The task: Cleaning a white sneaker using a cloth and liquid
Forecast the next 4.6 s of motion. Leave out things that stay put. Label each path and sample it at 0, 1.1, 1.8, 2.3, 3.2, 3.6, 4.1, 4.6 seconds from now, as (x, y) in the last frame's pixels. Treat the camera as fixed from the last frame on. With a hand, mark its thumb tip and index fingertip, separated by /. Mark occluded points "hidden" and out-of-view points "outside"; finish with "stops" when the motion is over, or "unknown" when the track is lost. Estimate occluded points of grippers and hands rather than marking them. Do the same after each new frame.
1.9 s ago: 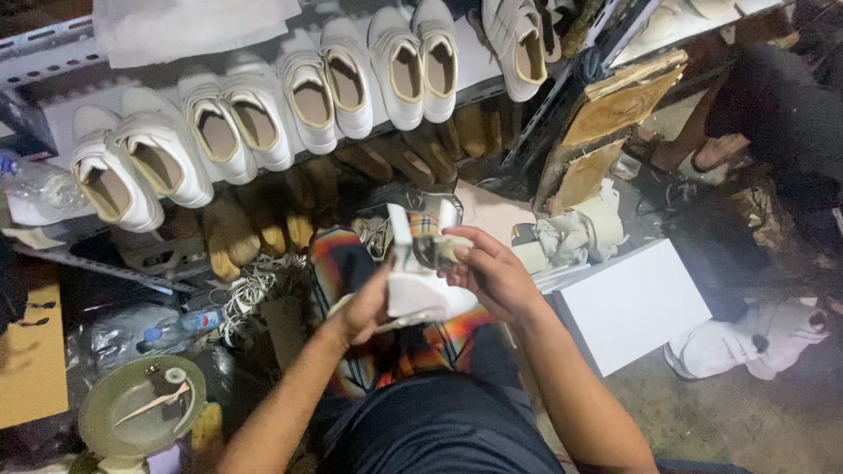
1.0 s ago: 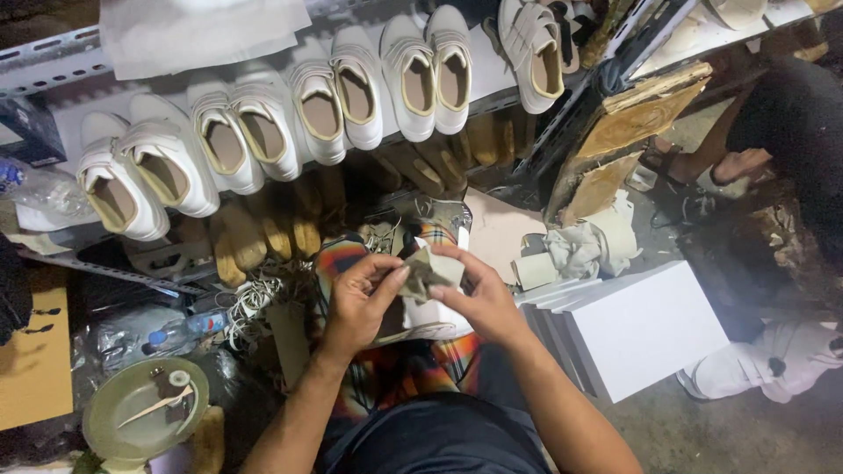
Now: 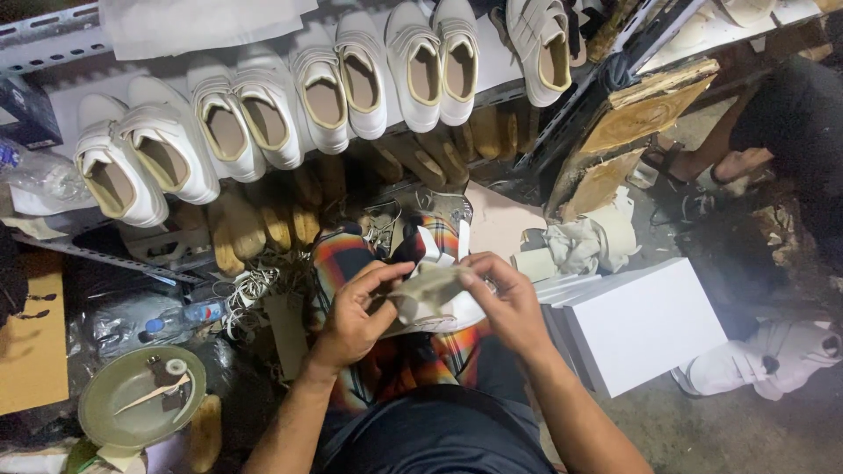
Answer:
small beige cloth: (428, 287) (428, 283) (428, 259) (430, 270) (419, 253) (415, 253) (436, 268) (421, 269)
clear plastic bottle with blue cap: (36, 169) (36, 169) (36, 169) (36, 169) (36, 169) (36, 169) (36, 169) outside
left hand: (400, 300)/(413, 267) (413, 264)/(415, 280) (422, 291)/(426, 251) (412, 276)/(411, 262) (413, 255)/(415, 243) (416, 273)/(409, 263) (283, 259)/(277, 247) (23, 150)/outside
right hand: (461, 284)/(460, 286) (453, 270)/(464, 239) (441, 294)/(432, 257) (443, 280)/(449, 264) (423, 249)/(430, 230) (428, 241)/(418, 230) (440, 266)/(432, 252) (430, 272)/(422, 265)

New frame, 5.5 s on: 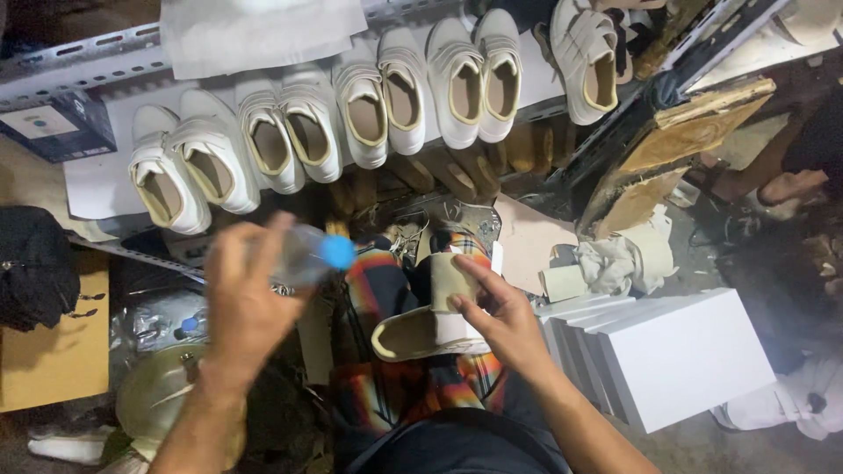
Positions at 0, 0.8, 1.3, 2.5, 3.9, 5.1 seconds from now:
small beige cloth: (453, 282) (457, 304) (457, 305) (442, 298) (431, 302) (461, 291)
clear plastic bottle with blue cap: (279, 255) (356, 261) (358, 260) (270, 294) (333, 286) (49, 192)
left hand: (310, 277)/(286, 220) (376, 274)/(423, 254) (382, 279)/(426, 258) (324, 296)/(268, 248) (350, 293)/(347, 236) (105, 189)/(38, 196)
right hand: (455, 303)/(461, 256) (455, 321)/(458, 278) (451, 324)/(453, 280) (449, 313)/(450, 273) (438, 316)/(442, 275) (467, 307)/(468, 268)

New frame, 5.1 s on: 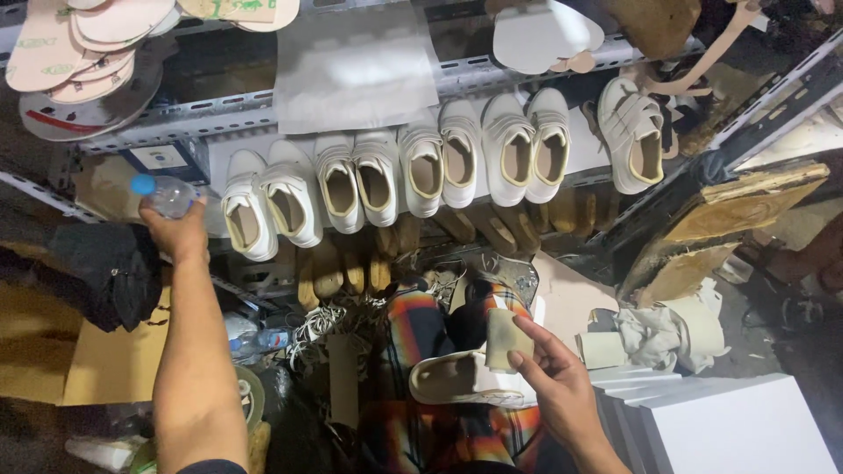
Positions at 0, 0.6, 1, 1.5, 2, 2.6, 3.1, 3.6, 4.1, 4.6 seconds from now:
white velcro-strap sneaker: (474, 379) (474, 379) (474, 379) (501, 391) (462, 357) (457, 356) (467, 356) (468, 359) (473, 363) (464, 358)
small beige cloth: (507, 340) (552, 324) (562, 317) (559, 318) (581, 273) (545, 325) (537, 327) (506, 363) (553, 314) (548, 301)
clear plastic bottle with blue cap: (169, 196) (206, 215) stops
left hand: (201, 199)/(150, 197) (249, 259)/(235, 249) (427, 430)/(408, 352) (458, 440)/(444, 382) (428, 403)/(415, 366) (424, 398)/(419, 365) (429, 396)/(423, 363) (432, 401)/(418, 362) (423, 400)/(436, 378) (410, 402)/(398, 355)
right hand: (512, 356)/(515, 319) (562, 343)/(566, 310) (566, 325)/(572, 305) (565, 318)/(569, 299) (590, 284)/(598, 259) (556, 337)/(561, 318) (558, 345)/(546, 327) (545, 366)/(518, 358) (570, 332)/(559, 317) (567, 315)/(552, 301)

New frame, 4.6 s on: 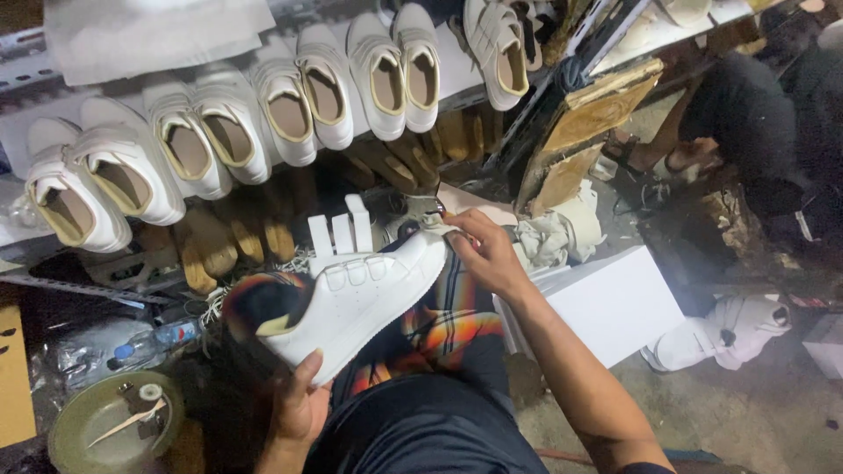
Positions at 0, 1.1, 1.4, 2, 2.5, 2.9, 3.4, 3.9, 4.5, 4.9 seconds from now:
white velcro-strap sneaker: (358, 298) (366, 278) (363, 277) (366, 276) (372, 275) (372, 276) (375, 277) (374, 280) (378, 283) (378, 287)
small beige cloth: (436, 225) (410, 252) (396, 264) (392, 274) (395, 271) (395, 287) (422, 255) (424, 246) (440, 231) (437, 240)
left hand: (318, 353)/(301, 311) (354, 321)/(347, 296) (352, 319)/(353, 295) (357, 321)/(348, 295) (360, 320)/(356, 296) (357, 322)/(347, 296) (363, 322)/(347, 286) (359, 328)/(350, 296) (357, 337)/(350, 298) (353, 333)/(349, 297)
right hand: (455, 234)/(440, 224) (434, 260)/(419, 249) (431, 257)/(402, 263) (417, 267)/(390, 263) (430, 270)/(397, 267) (411, 290)/(404, 289) (455, 254)/(431, 252) (460, 251)/(434, 249) (466, 232)/(448, 225) (454, 242)/(439, 242)

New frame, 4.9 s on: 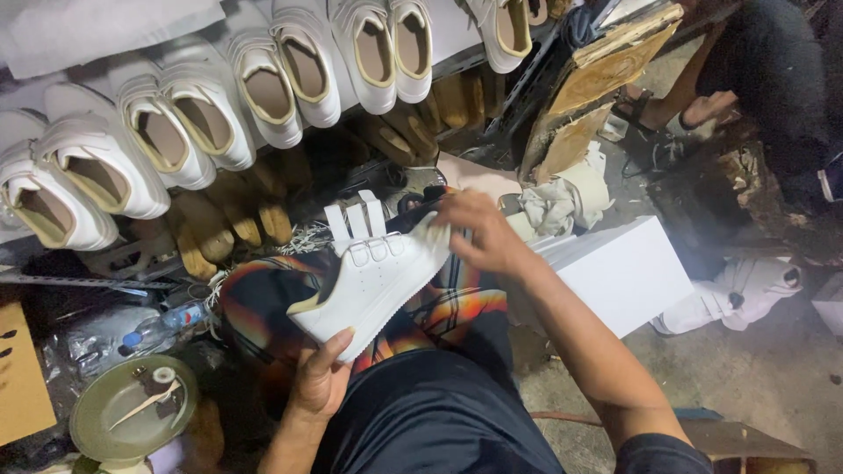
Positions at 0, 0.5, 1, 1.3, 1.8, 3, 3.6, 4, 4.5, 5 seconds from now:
white velcro-strap sneaker: (374, 280) (372, 267) (364, 262) (365, 263) (365, 260) (371, 270) (366, 254) (370, 254) stops
small beige cloth: (433, 229) (388, 277) (389, 264) (387, 261) (362, 315) (401, 264) (379, 293) (358, 338) stops
left hand: (350, 332)/(344, 291) (352, 312)/(347, 286) (346, 309)/(344, 283) (349, 312)/(352, 291) (345, 308)/(352, 288) (359, 324)/(351, 295) (345, 291)/(356, 277) (341, 282)/(360, 284) (352, 290)/(359, 285) (355, 286)/(357, 283)
right hand: (451, 231)/(435, 231) (417, 271)/(390, 273) (416, 269)/(392, 254) (413, 263)/(393, 254) (389, 304)/(366, 298) (438, 265)/(412, 261) (398, 300)/(384, 287) (368, 348)/(359, 336) (374, 335)/(366, 322) (371, 342)/(367, 328)

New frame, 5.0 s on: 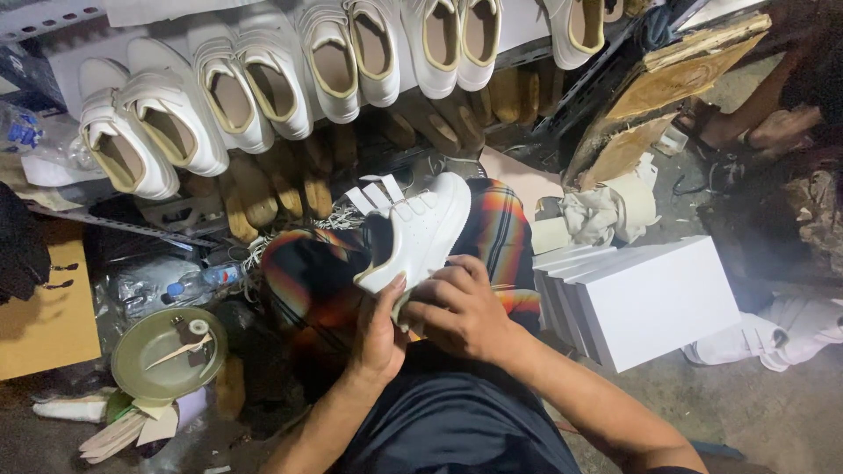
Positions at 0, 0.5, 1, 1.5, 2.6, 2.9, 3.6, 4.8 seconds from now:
white velcro-strap sneaker: (420, 236) (422, 239) (414, 236) (419, 239) (419, 241) (420, 252) (417, 254) (422, 244)
small beige cloth: (402, 312) (418, 317) (405, 316) (404, 315) (414, 311) (456, 244) (481, 211) (415, 284)
left hand: (400, 265)/(400, 263) (395, 263)/(406, 261) (393, 261)/(396, 264) (404, 274)/(406, 273) (390, 288)/(407, 283) (393, 289)/(397, 265) (390, 299)/(380, 262) (392, 287)/(394, 262)
right hand: (410, 321)/(407, 308) (423, 325)/(413, 305) (406, 323)/(407, 308) (409, 320)/(406, 310) (433, 320)/(415, 308) (476, 254)/(464, 238) (497, 223)/(485, 206) (431, 297)/(413, 275)

